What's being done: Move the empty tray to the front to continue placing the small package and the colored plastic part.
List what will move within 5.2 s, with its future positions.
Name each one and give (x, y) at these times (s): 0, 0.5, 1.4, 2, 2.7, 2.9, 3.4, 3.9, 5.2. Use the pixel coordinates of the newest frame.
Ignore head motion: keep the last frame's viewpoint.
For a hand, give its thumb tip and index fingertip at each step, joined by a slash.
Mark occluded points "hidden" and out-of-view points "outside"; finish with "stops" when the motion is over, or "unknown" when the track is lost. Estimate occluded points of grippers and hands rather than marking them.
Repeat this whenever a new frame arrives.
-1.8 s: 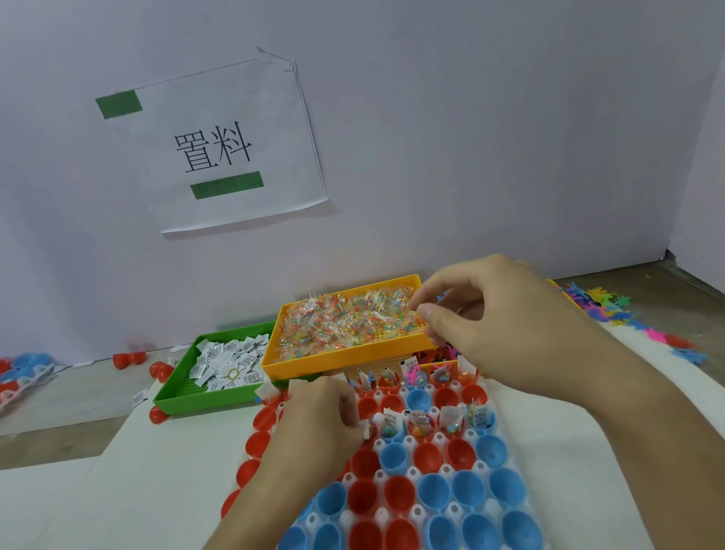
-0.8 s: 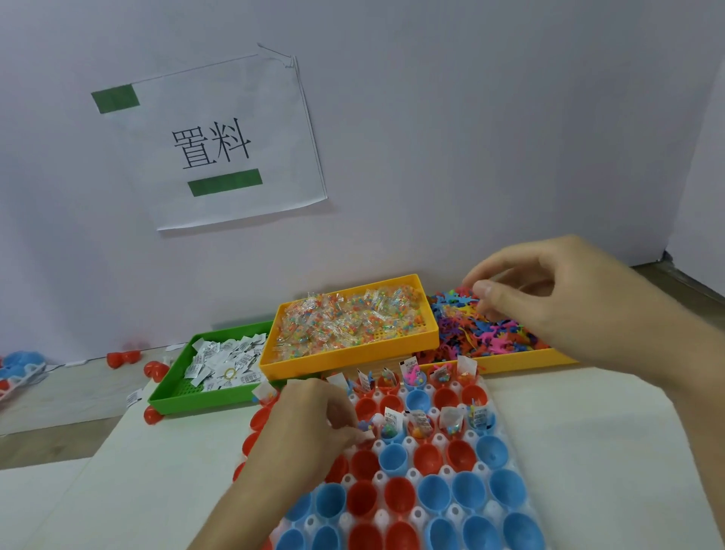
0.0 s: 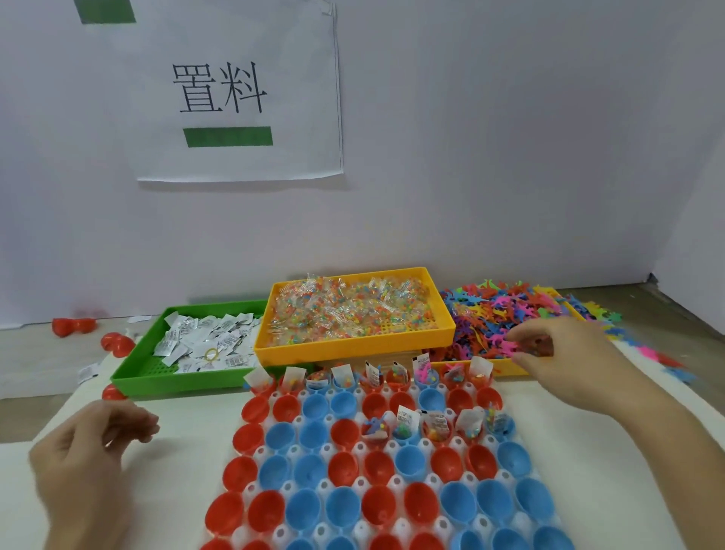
pink plastic toy part: hidden (510, 346) (344, 415) (340, 427) stops
clear packet of colored beads: hidden hidden hidden hidden (375, 298) (371, 296) (271, 360) (240, 384) (343, 434)
left hand: (116, 414)/(138, 414) (184, 396)/(212, 416) (219, 411)/(227, 431) (222, 411)/(230, 434) (219, 411)/(229, 434) (216, 410)/(228, 433) (220, 369)/(235, 388) (234, 391)/(249, 374) (187, 371)/(204, 376)
right hand: (510, 354)/(502, 341) (518, 337)/(512, 332) (342, 402)/(336, 408) (335, 384)/(327, 385) (374, 289)/(373, 291) (382, 280)/(373, 278) (293, 347)/(275, 347) (258, 367)/(245, 363) (351, 414)/(341, 422)

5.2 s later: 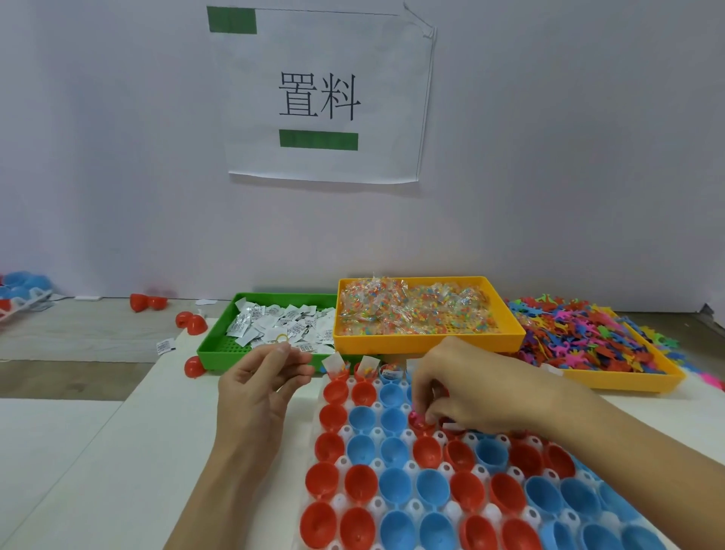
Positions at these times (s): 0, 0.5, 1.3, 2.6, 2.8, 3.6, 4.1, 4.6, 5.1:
small white paper packet: hidden hidden hidden (320, 337) (372, 360) (425, 420) (425, 416) stops
left hand: (286, 346)/(301, 352) (282, 342)/(299, 354) (273, 349)/(302, 362) (316, 354)/(322, 353) (295, 347)/(309, 350) (280, 358)/(301, 355) stops
right hand: (428, 405)/(419, 411) (366, 346)/(356, 353) (312, 329)/(309, 339) (334, 336)/(335, 343) (381, 351)/(380, 358) (423, 405)/(417, 413) (433, 393)/(433, 402) (425, 389)/(401, 392) (554, 316)/(533, 304)

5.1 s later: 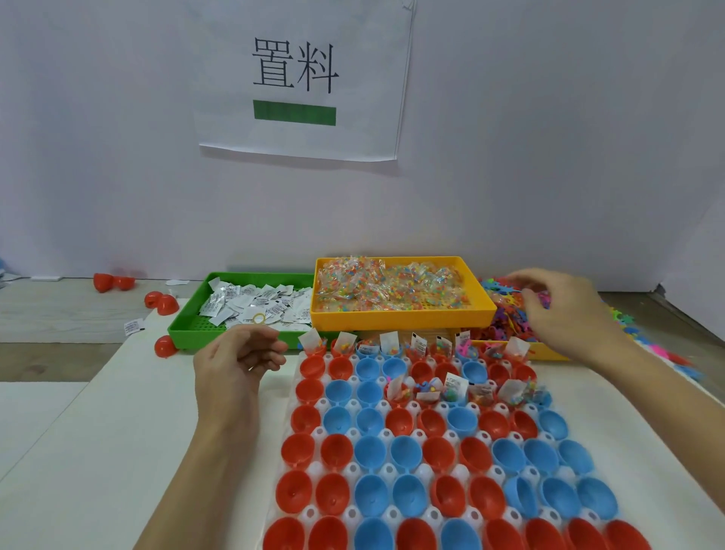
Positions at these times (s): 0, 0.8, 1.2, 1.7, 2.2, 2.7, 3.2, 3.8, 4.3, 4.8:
pink plastic toy part: hidden (532, 320) (524, 298) (384, 354) (371, 387) stops
clear packet of colored beads: hidden hidden hidden hidden hidden hidden hidden (363, 263) (292, 333) (292, 322)
left hand: (254, 332)/(279, 333) (256, 332)/(283, 334) (267, 333)/(294, 336) (272, 338)/(296, 338) (272, 337)/(295, 333) (269, 336)/(294, 333) (272, 342)/(296, 336) (272, 339)/(296, 335) (276, 317)/(286, 310) (286, 331)/(284, 319)
right hand: (524, 292)/(505, 282) (525, 321)/(533, 319) (517, 302)/(523, 300) (394, 344)/(384, 340) (364, 362)/(350, 369) (358, 370)/(350, 374) (366, 290)/(373, 270) (367, 253)/(362, 263) (289, 315)/(280, 313) (279, 300)/(289, 317)

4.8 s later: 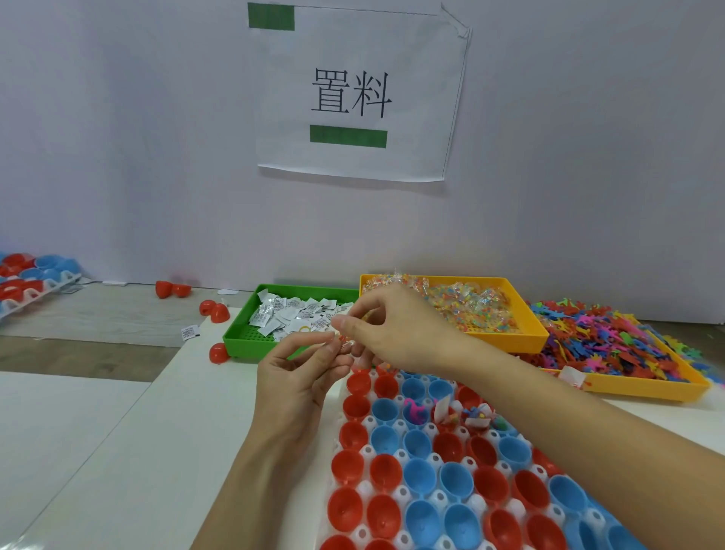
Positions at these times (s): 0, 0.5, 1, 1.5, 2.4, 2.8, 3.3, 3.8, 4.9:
clear packet of colored beads: (343, 338) (350, 342) (361, 343) (417, 409) (419, 415) stops
small white paper packet: hidden hidden hidden hidden hidden hidden (329, 328) (331, 314) (420, 387)
left hand: (337, 347)/(336, 335) (349, 349)/(341, 328) (352, 343)/(346, 336) (323, 336)/(335, 339) (284, 341)/(300, 342) (293, 341)/(319, 349) (306, 342)/(325, 349) (321, 334)/(326, 337) (328, 344)/(348, 347)
right hand: (332, 316)/(340, 333) (352, 335)/(350, 329) (368, 333)/(367, 336) (409, 400)/(407, 397) (367, 338)/(361, 345) (321, 333)/(333, 323) (340, 319)/(332, 327) (331, 306)/(329, 302) (409, 374)/(411, 384)

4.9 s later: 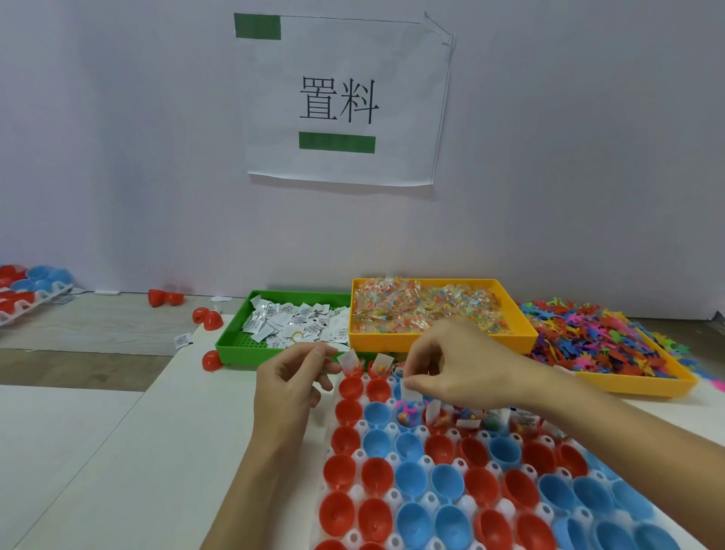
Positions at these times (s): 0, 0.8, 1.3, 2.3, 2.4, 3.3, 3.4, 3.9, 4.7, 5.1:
small white paper packet: (411, 390) (404, 414) stops
left hand: (320, 349)/(339, 352) (319, 351)/(336, 354) (312, 350)/(336, 353) (307, 355)/(336, 359) (307, 356)/(336, 359) stops
right hand: (399, 378)/(402, 388) (394, 397)/(396, 407) (389, 385)/(383, 391) (566, 345)/(565, 349) (567, 344)/(567, 346) (596, 370)/(576, 362) (591, 368)/(577, 360) (582, 368)/(577, 361) (598, 352)/(595, 343) (595, 354)/(595, 344)

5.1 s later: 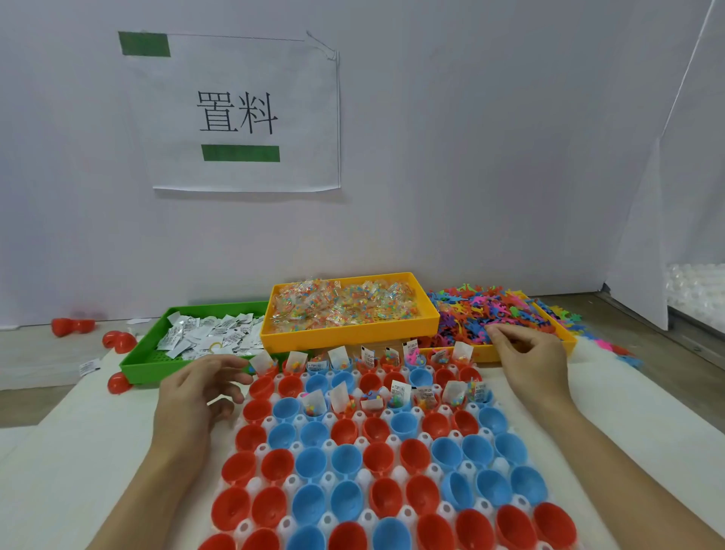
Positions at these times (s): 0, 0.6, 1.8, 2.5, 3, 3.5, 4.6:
blue plastic toy part: (488, 330) (489, 310) (279, 366) (288, 403) stops
left hand: (221, 364)/(246, 366) (210, 361)/(239, 361) (273, 352)/(284, 361) (281, 381)/(296, 385) (289, 383)/(298, 381) (316, 305)/(341, 302) (318, 292)/(323, 295)
right hand: (492, 327)/(493, 319) (490, 299)/(490, 296) (479, 315)/(468, 313) (493, 330)/(484, 323) (492, 330)/(483, 324) stops

